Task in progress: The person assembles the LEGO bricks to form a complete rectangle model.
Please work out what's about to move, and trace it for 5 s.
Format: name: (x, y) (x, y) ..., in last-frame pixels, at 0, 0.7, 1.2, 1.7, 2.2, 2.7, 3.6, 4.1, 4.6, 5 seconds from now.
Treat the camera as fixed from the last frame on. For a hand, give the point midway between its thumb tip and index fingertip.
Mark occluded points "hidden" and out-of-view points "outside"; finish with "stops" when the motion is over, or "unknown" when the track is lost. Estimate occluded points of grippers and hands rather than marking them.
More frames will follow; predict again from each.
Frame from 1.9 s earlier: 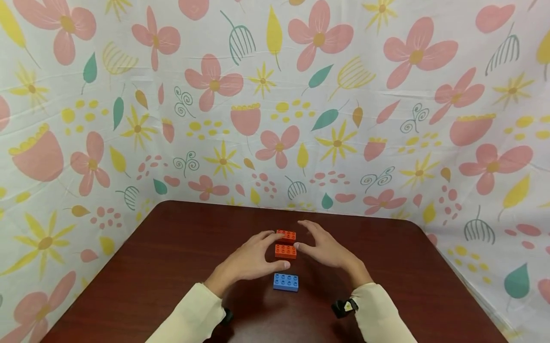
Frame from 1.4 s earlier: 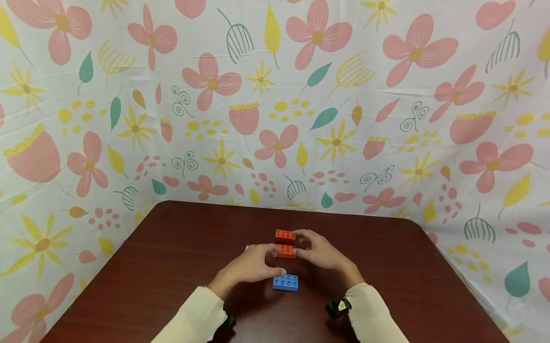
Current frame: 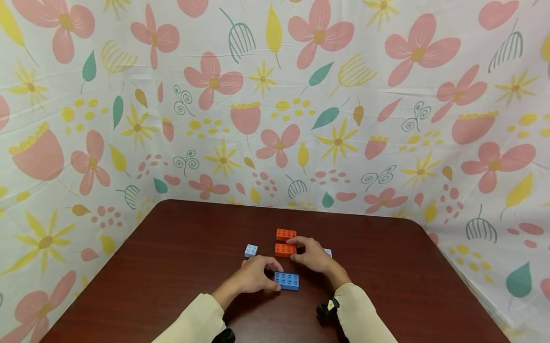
blue 2x4 LEGO brick: (287, 281) (286, 279) (283, 272) (275, 268) (274, 267) (276, 272) (275, 278) stops
orange 2x4 LEGO brick: (285, 250) (285, 251) (288, 249) (296, 252) (303, 266) (302, 275) (300, 280) stops
left hand: (291, 281) (289, 280) (287, 274) (279, 269) (278, 268) (280, 273) (279, 278) stops
right hand: (297, 250) (298, 251) (299, 249) (307, 253) (314, 267) (313, 275) (311, 279) (310, 281) (310, 280) (311, 253)

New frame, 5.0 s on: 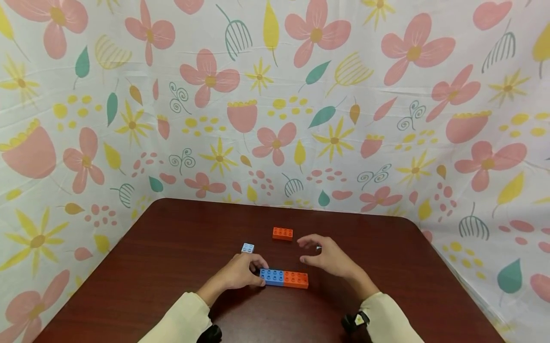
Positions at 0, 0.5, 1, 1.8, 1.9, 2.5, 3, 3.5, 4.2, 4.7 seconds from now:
orange 2x4 LEGO brick: (283, 233) (283, 233) (283, 233) (282, 233) (282, 233) (282, 234) (283, 235) (286, 234) (287, 253) (287, 264)
right hand: (307, 251) (302, 231) (300, 225) (296, 231) (296, 232) (295, 234) (295, 234) (299, 233) (300, 253) (299, 265)

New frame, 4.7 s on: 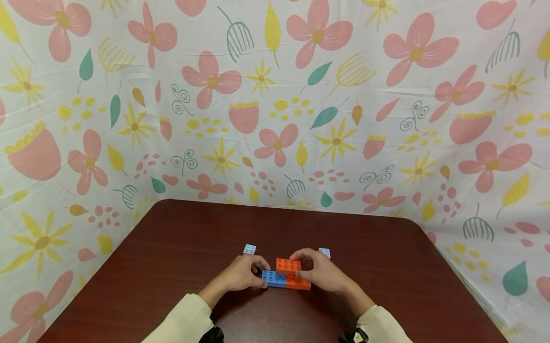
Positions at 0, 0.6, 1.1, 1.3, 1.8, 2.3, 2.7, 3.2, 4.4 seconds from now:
left hand: (278, 279) (278, 279) (289, 272) stops

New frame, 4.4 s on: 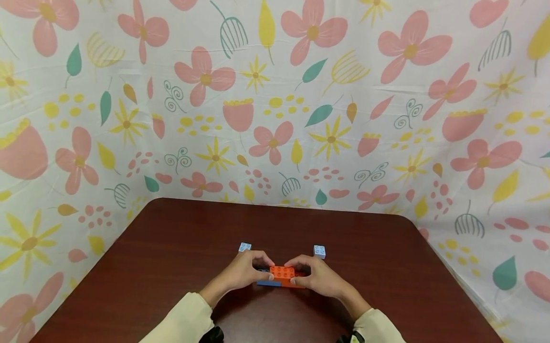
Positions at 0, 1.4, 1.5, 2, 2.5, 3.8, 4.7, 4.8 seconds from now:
light blue 2x2 LEGO brick: (319, 252) (319, 252) (319, 252) (320, 251) (321, 252) (307, 266) (302, 274) (302, 273)
right hand: (296, 273) (331, 245) (331, 246) (329, 250) (329, 251) (315, 266) (309, 274) (309, 275)

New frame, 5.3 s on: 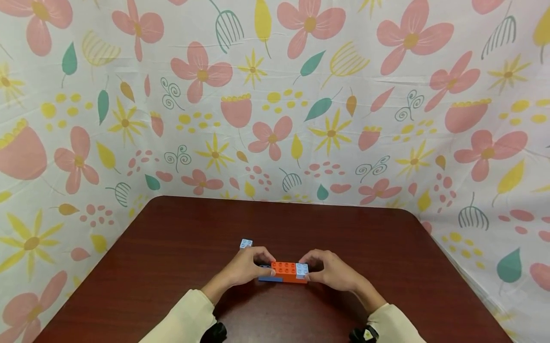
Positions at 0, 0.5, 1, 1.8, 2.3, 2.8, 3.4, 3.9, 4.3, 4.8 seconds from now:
light blue 2x2 LEGO brick: (246, 244) (246, 244) (246, 245) (246, 245) (246, 246) (255, 251) (263, 264) stops
left hand: (284, 268) (277, 259) (256, 240) (256, 245) (256, 247) (265, 253) (273, 266) stops

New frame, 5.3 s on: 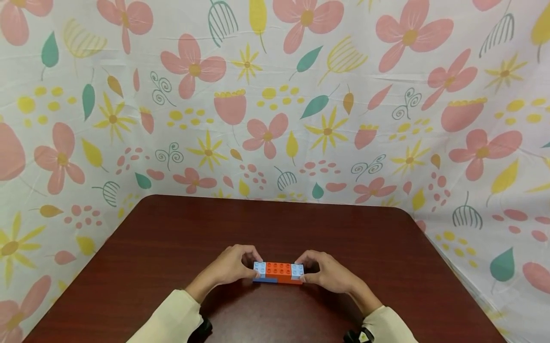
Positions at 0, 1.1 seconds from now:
blue 2x4 LEGO brick: (266, 280) (269, 262)
orange 2x4 LEGO brick: (290, 281) (293, 263)
orange 2x4 LEGO brick: (278, 270) (281, 255)
light blue 2x2 LEGO brick: (297, 271) (298, 255)
light blue 2x2 LEGO brick: (260, 269) (263, 254)
left hand: (270, 270) (273, 252)
right hand: (306, 272) (308, 254)

